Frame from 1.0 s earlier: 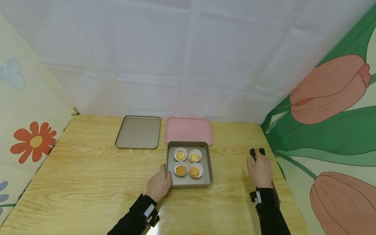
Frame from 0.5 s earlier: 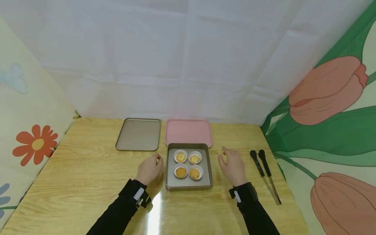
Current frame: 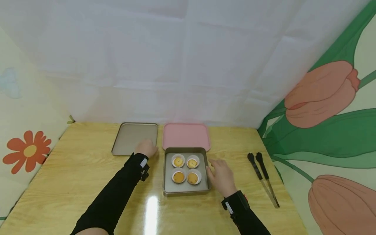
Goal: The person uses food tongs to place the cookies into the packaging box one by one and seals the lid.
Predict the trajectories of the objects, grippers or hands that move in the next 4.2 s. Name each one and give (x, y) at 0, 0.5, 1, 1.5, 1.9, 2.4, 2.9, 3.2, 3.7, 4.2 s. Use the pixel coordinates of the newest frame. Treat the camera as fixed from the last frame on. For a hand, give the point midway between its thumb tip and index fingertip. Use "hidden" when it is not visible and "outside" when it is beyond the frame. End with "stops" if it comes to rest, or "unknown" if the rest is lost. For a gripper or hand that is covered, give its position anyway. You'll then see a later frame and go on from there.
square metal tin lid: (136, 139) (136, 139) (134, 140) (137, 136) (163, 122) (187, 122) (200, 132) (198, 132) (198, 138) (190, 159)
left hand: (148, 150) (148, 153) (146, 153) (143, 142) (150, 136) (169, 141) (181, 150) (177, 146) (170, 141) (161, 162)
right hand: (203, 165) (202, 168) (203, 170) (203, 171) (201, 168) (198, 153) (197, 139) (202, 138) (212, 139) (203, 155)

